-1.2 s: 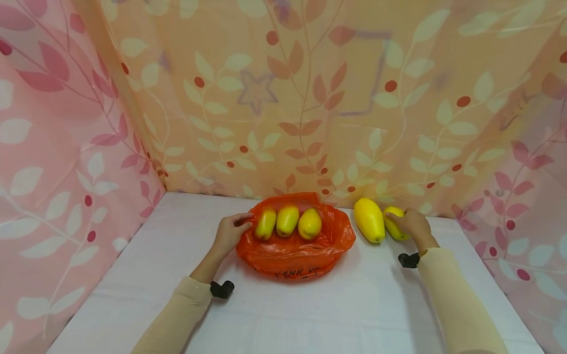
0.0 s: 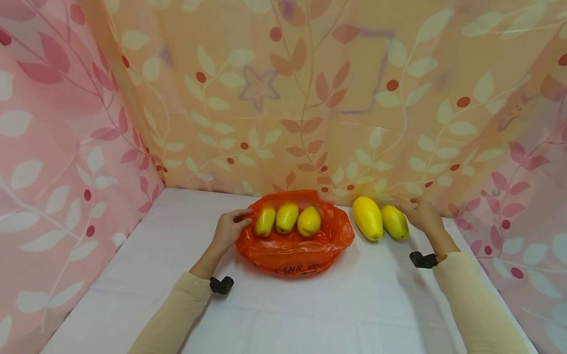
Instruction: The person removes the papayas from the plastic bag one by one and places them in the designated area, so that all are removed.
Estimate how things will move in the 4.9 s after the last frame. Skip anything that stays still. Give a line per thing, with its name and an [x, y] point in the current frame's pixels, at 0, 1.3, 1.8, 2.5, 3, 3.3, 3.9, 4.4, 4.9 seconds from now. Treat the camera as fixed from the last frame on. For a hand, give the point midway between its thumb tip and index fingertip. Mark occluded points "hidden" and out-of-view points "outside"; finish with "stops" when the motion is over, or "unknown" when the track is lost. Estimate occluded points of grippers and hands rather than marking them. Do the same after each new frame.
right hand: [406, 202] [367, 188] [341, 190] [313, 199] [306, 210] [305, 214] [303, 219] stops

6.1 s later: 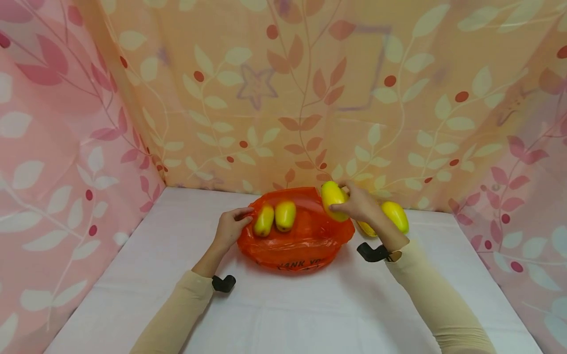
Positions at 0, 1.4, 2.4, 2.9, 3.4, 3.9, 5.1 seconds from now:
yellow papaya: [335, 201] [395, 199] [417, 204] [421, 209] [424, 218] stops
right hand: [334, 197] [396, 195] [418, 199] [423, 207] [425, 215] [421, 219] [430, 214]

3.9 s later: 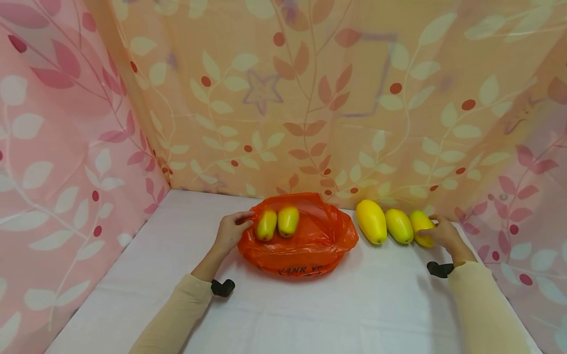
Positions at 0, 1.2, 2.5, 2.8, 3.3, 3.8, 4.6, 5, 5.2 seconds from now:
right hand: [425, 227] [435, 222] [372, 192] [351, 193] [322, 200] [305, 207] [284, 220] stops

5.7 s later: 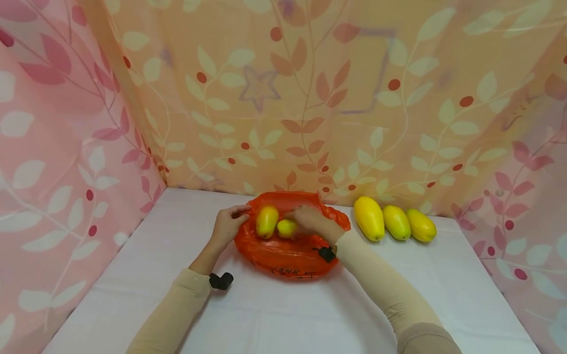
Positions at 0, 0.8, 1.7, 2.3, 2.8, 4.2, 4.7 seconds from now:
yellow papaya: [288, 228] [288, 229] [307, 213] [336, 206] [354, 208] [389, 231] [394, 244]
right hand: [285, 229] [285, 230] [302, 216] [331, 209] [349, 207] [383, 226] [390, 239]

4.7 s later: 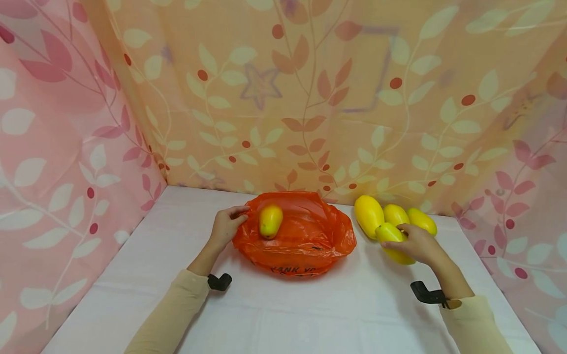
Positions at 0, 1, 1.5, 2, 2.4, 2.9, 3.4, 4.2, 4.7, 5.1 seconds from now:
yellow papaya: [395, 243] [400, 254] [401, 251] [399, 249] stops
right hand: [391, 237] [396, 247] [398, 247] [397, 249] [401, 237] [388, 218] [361, 201] [318, 207] [299, 214] [288, 213]

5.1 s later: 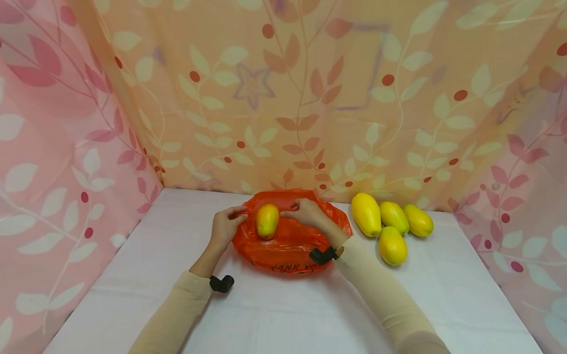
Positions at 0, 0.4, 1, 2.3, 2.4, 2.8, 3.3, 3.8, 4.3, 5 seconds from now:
yellow papaya: [267, 221] [267, 221] [266, 221] [269, 223] [270, 223] [277, 222] [286, 216] [300, 208] [318, 201] [353, 198]
right hand: [284, 212] [274, 209] [265, 213] [264, 218] [266, 218] [272, 216] [282, 211] [294, 201] [313, 191] [351, 189]

